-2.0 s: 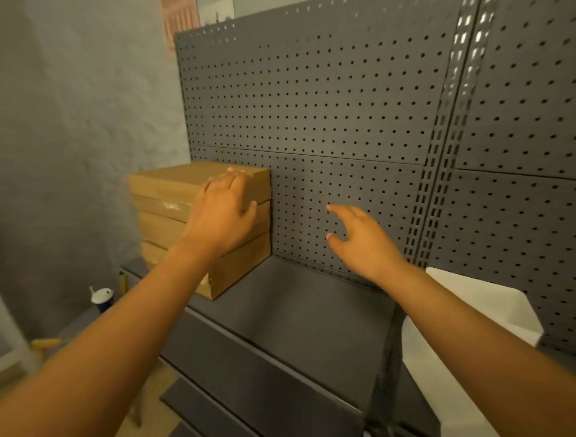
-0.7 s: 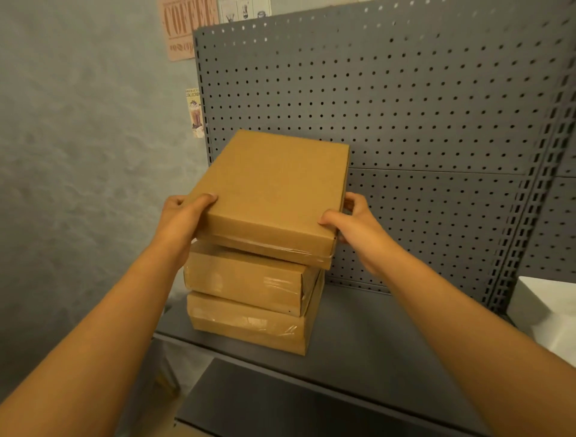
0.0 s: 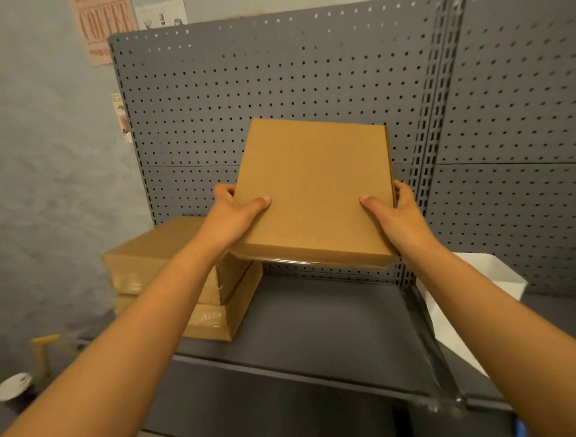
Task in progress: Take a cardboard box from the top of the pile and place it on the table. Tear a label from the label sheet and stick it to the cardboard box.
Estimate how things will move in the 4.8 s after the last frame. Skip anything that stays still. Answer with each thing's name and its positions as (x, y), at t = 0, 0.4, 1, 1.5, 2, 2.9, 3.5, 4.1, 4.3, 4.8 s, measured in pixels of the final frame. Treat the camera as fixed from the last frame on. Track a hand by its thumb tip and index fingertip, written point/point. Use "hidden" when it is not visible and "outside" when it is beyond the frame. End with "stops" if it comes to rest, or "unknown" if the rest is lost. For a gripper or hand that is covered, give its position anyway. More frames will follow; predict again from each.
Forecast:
flat taped cardboard box: (316, 193) (357, 269) (351, 308) (350, 301) stops
white label sheet strip: (491, 339) (491, 339) (491, 339) (491, 339) (500, 327) (542, 299) (534, 321) (521, 319) (518, 318) (507, 323)
left hand: (267, 191)/(239, 185) (318, 256)/(289, 242) (319, 288)/(292, 282) (363, 282)/(353, 265) (443, 303)/(432, 305) (496, 303)/(476, 310) (469, 268)/(464, 276) (464, 271)/(462, 277) (460, 272)/(459, 276) (460, 273)/(457, 277)
right hand: (363, 192)/(388, 177) (395, 261)/(423, 244) (386, 297)/(409, 286) (426, 283)/(430, 288) (478, 336)/(489, 321) (500, 277)/(515, 264) (483, 285)/(487, 286) (477, 273)/(496, 264) (483, 270)/(500, 256) (454, 277)/(467, 286)

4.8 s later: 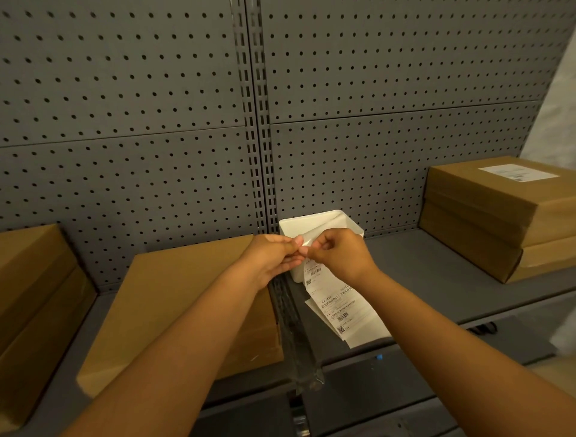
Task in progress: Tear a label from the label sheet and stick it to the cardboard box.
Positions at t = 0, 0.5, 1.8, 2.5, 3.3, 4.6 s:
white label sheet strip: (335, 293) (338, 292) (332, 279) (327, 275) (334, 285) (334, 285)
white printed shipping label: hidden hidden (348, 253) (378, 269) (334, 243) (188, 234)
left hand: (304, 241)/(304, 245) (309, 239)/(309, 247) (283, 239)/(284, 245) (276, 238)/(276, 245) (333, 220)/(323, 230) (151, 235)/(151, 237)
right hand: (299, 247)/(313, 252) (313, 250)/(312, 251) (375, 270)/(376, 273) (413, 282)/(416, 287) (353, 229)/(349, 231) (219, 229)/(223, 236)

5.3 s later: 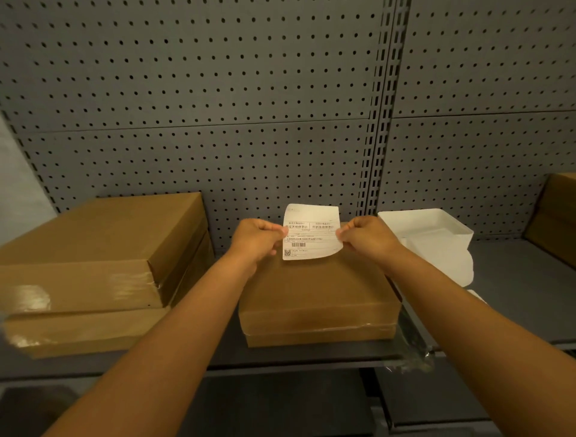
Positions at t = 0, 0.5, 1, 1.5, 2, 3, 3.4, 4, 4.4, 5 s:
white printed shipping label: (311, 232) (312, 251) stops
left hand: (285, 228)/(284, 231) (288, 247)/(283, 252) (289, 248)/(283, 256) (290, 251)/(284, 255) (296, 253)/(308, 258) (287, 265)/(284, 277) (287, 259)/(283, 271) (296, 248)/(297, 256) (304, 249)/(304, 255) (293, 243)/(291, 240)
right hand: (338, 229)/(343, 238) (333, 248)/(341, 253) (334, 247)/(341, 253) (333, 250)/(340, 251) (317, 251)/(313, 257) (349, 263)/(345, 272) (344, 258)/(342, 268) (322, 250)/(321, 255) (312, 250)/(308, 253) (329, 244)/(327, 246)

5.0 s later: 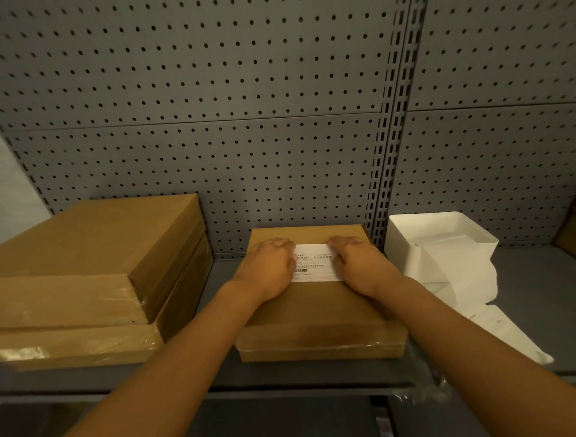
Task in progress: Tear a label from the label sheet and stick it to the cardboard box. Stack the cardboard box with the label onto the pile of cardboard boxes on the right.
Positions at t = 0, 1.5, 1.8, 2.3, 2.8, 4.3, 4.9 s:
flat taped cardboard box: (317, 292) (317, 292) (317, 292) (317, 290) (319, 274) (508, 131) outside
white printed shipping label: (314, 262) (314, 262) (314, 262) (314, 262) (319, 250) outside outside
left hand: (294, 251)/(293, 246) (302, 288)/(298, 272) (288, 278)/(284, 282) (269, 268)/(252, 254) (271, 261)/(253, 245) (528, 125)/(467, 89) outside
right hand: (334, 252)/(332, 254) (337, 286)/(329, 272) (356, 283)/(345, 269) (359, 271)/(380, 248) (365, 260)/(379, 245) outside outside

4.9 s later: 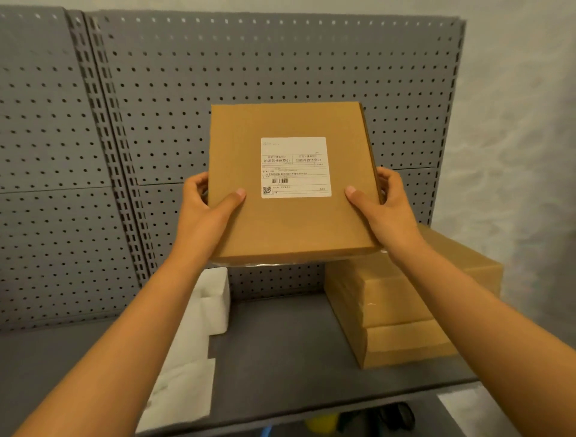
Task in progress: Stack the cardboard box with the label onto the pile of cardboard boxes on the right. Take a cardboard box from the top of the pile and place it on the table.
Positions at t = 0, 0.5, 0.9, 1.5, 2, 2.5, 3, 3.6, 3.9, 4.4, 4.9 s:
flat taped cardboard box: (292, 185) (371, 195) (385, 210) (379, 226) (374, 233) (375, 217) stops
white printed shipping label: (295, 167) (398, 173) (417, 183) (410, 195) (401, 201) (394, 202) stops
left hand: (241, 186)/(211, 170) (348, 197)/(326, 178) (377, 204)/(344, 192) (376, 206)/(373, 208) (374, 206)/(350, 216) (341, 197)/(324, 198) (189, 258)/(186, 235) outside/(14, 281) outside outside outside
right hand: (350, 185)/(374, 165) (455, 192)/(459, 169) (479, 198)/(482, 179) (464, 198)/(464, 188) (460, 201)/(461, 194) (429, 175)/(423, 161) (239, 257)/(230, 226) (100, 293)/(94, 262) (44, 303)/(38, 273) outside outside

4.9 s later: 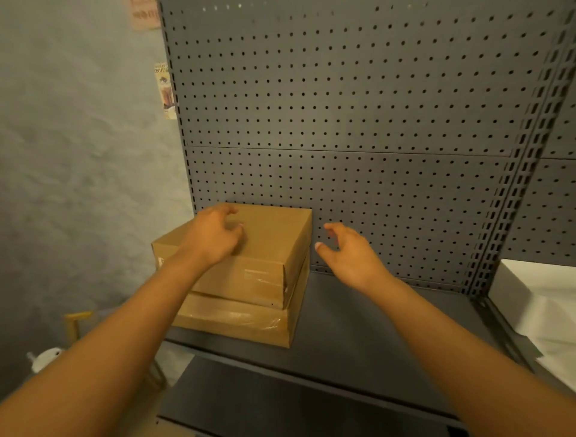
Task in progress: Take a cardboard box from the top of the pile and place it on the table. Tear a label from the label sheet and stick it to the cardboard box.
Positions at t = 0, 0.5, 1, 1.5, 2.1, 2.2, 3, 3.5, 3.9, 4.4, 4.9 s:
thicker taped cardboard box: (241, 254) (241, 252) (265, 212) (369, 187) (426, 294) (423, 307) (417, 319) stops
white label sheet strip: (556, 333) (556, 333) (556, 333) (556, 333) (556, 333) (556, 333) (556, 333) (556, 333) (556, 333) outside outside
left hand: (239, 223)/(234, 206) (206, 224)/(199, 228) (214, 194)/(209, 188) (316, 191)/(285, 171) (387, 280)/(350, 261) (387, 291)/(351, 272) (381, 292)/(353, 283) (393, 290)/(371, 263) outside/(562, 316) outside/(568, 351) outside
right hand: (315, 241)/(324, 221) (270, 238)/(283, 242) (298, 217)/(319, 213) (428, 206)/(460, 186) (493, 301)/(506, 283) (488, 312)/(502, 295) (470, 307)/(484, 303) (505, 300)/(502, 295) outside outside outside

